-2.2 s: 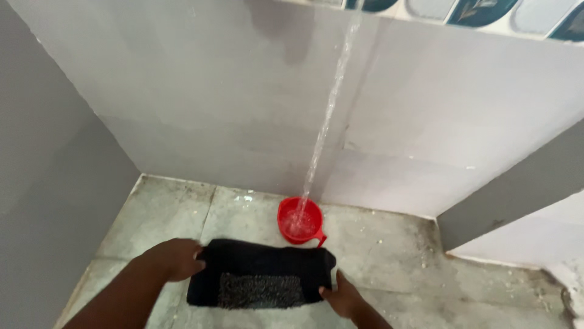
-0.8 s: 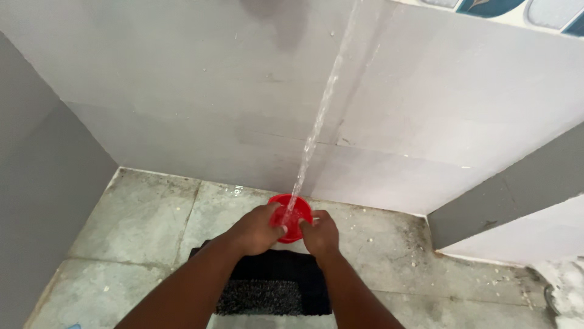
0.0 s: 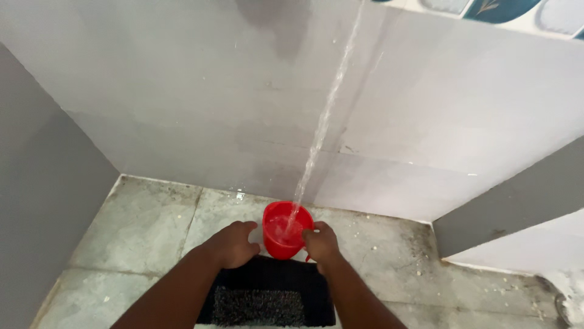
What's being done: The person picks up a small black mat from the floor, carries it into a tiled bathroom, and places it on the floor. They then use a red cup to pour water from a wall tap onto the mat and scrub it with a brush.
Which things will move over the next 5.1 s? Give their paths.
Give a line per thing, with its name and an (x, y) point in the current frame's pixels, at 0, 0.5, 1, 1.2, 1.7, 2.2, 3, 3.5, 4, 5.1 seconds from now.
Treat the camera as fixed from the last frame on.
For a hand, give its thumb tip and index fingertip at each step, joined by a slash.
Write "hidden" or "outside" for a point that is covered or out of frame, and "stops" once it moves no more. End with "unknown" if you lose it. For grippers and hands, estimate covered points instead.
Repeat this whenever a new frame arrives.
red plastic cup: (287, 229) (322, 160) (338, 67) (350, 33) (359, 28) (325, 115) (264, 260) (300, 279) (347, 279) (372, 268)
left hand: (258, 247)/(254, 222) (306, 147)/(309, 129) outside outside unknown
right hand: (305, 233)/(305, 228) (370, 151)/(361, 156) (453, 12)/outside outside outside (429, 86)/(416, 53) (266, 271)/(268, 236) (308, 283)/(297, 249) (368, 275)/(342, 251) (401, 260)/(377, 235)

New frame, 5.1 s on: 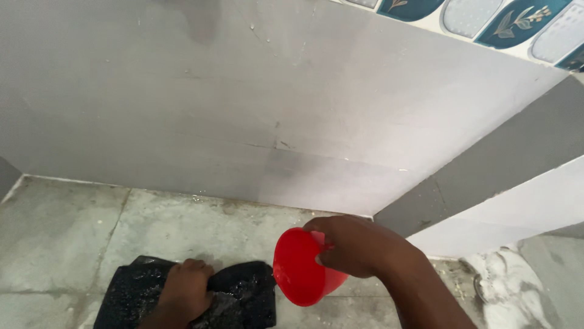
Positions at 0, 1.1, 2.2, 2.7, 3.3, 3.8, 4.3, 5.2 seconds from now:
small black mat: (187, 297) outside outside stops
red plastic cup: (307, 267) outside (230, 278) (246, 271) (281, 10) outside (241, 110) (255, 107)
left hand: (209, 295)/(211, 275) outside outside/(173, 328) outside/(189, 295) unknown
right hand: (325, 259)/(305, 234) (278, 326)/(258, 296) outside/(202, 325) (238, 255)/(237, 220) (332, 26)/outside outside (305, 72)/(297, 64) (326, 75)/(319, 58)

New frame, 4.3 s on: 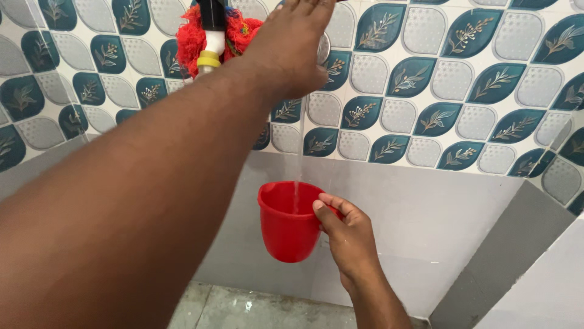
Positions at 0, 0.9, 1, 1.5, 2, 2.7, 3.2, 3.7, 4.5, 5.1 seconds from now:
red plastic cup: (292, 220) (298, 218) (299, 216) (303, 186) (301, 187) (303, 193) (301, 194) (295, 232) outside outside
left hand: (318, 71)/outside (311, 63)/outside (313, 62)/outside (309, 67)/outside (315, 60)/outside (312, 43)/outside outside/(344, 13) unknown
right hand: (318, 202)/(318, 196) (327, 203)/(327, 194) (329, 201)/(328, 192) (337, 190)/(337, 174) (340, 188)/(336, 170) (347, 190)/(345, 170) (341, 191)/(343, 174) (338, 224)/(335, 208) outside outside

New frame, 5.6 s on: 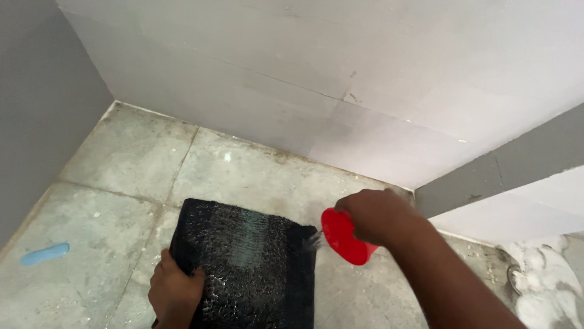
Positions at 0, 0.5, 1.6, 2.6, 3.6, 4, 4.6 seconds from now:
small black mat: (245, 265) (232, 255) (232, 255) (241, 249) (282, 188) (268, 245) (264, 240)
red plastic cup: (348, 236) (284, 223) (215, 181) (172, 148) stops
left hand: (202, 269)/(166, 249) (252, 303)/(243, 266) (205, 194)/(209, 191) (197, 216)/(182, 198) (213, 199)/(211, 194) (203, 249)/(200, 238) (249, 238)/(248, 210)
right hand: (363, 230)/(339, 213) (296, 249)/(291, 241) (240, 198)/(248, 181) (301, 239)/(311, 222) (362, 231)/(356, 233) (324, 278)/(329, 278) (247, 239)/(253, 214)

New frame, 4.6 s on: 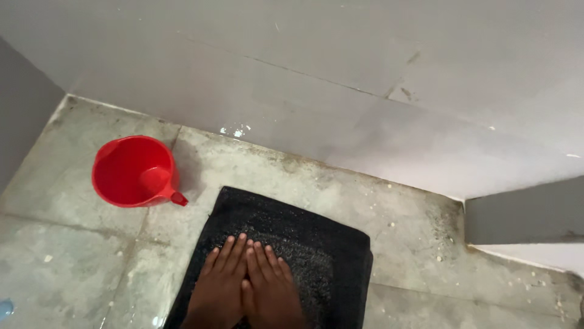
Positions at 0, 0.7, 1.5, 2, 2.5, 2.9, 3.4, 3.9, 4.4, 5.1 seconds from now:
small black mat: (278, 267) (278, 267) (278, 267) (278, 267) (278, 267) (278, 267) (278, 267) (278, 267) (278, 267) (304, 302)
wooden scrub brush with green bristles: outside outside outside outside (422, 321) (289, 298) (249, 256) (316, 228) (327, 228) (376, 241)
left hand: (251, 281)/(250, 242) (252, 291)/(238, 249) outside/(418, 319) outside outside/(411, 321) (243, 328)/(211, 283) (239, 327)/(226, 261) (228, 311)/(221, 227) (228, 304)/(222, 217) outside/(258, 249)
right hand: (249, 285)/(256, 249) (285, 322)/(299, 282) outside outside outside outside/(319, 292) (229, 281)/(266, 244) (308, 245)/(317, 213) (315, 247)/(337, 220) (354, 252)/(379, 229)

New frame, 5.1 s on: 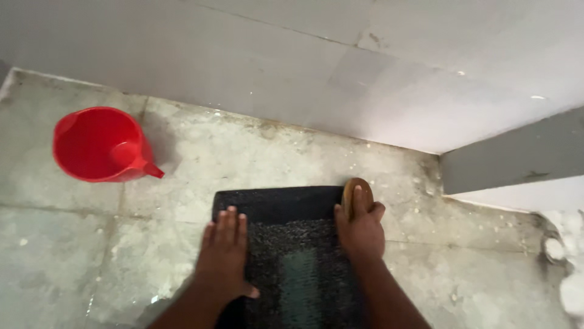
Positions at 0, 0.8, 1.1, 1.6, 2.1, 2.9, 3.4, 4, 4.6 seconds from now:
small black mat: (290, 260) (288, 262) (278, 271) (270, 274) (280, 264) (263, 228) (269, 236) stops
wooden scrub brush with green bristles: (357, 199) (239, 220) (348, 191) (335, 215) (261, 265) (333, 178) (375, 179) (336, 212) (341, 227)
left hand: (254, 296)/(242, 216) (247, 290)/(207, 223) (238, 300)/(196, 231) (236, 298)/(205, 225) (246, 307)/(224, 232) (238, 291)/(213, 216) (235, 289)/(197, 215) (236, 292)/(209, 230) (239, 318)/(212, 233)
right hand: (335, 211)/(357, 187) (242, 238)/(248, 202) (319, 198)/(336, 168) (314, 224)/(340, 210) (247, 291)/(253, 247) (308, 194)/(327, 170) (349, 189)/(366, 163) (315, 226)/(324, 196) (319, 240)/(332, 212)

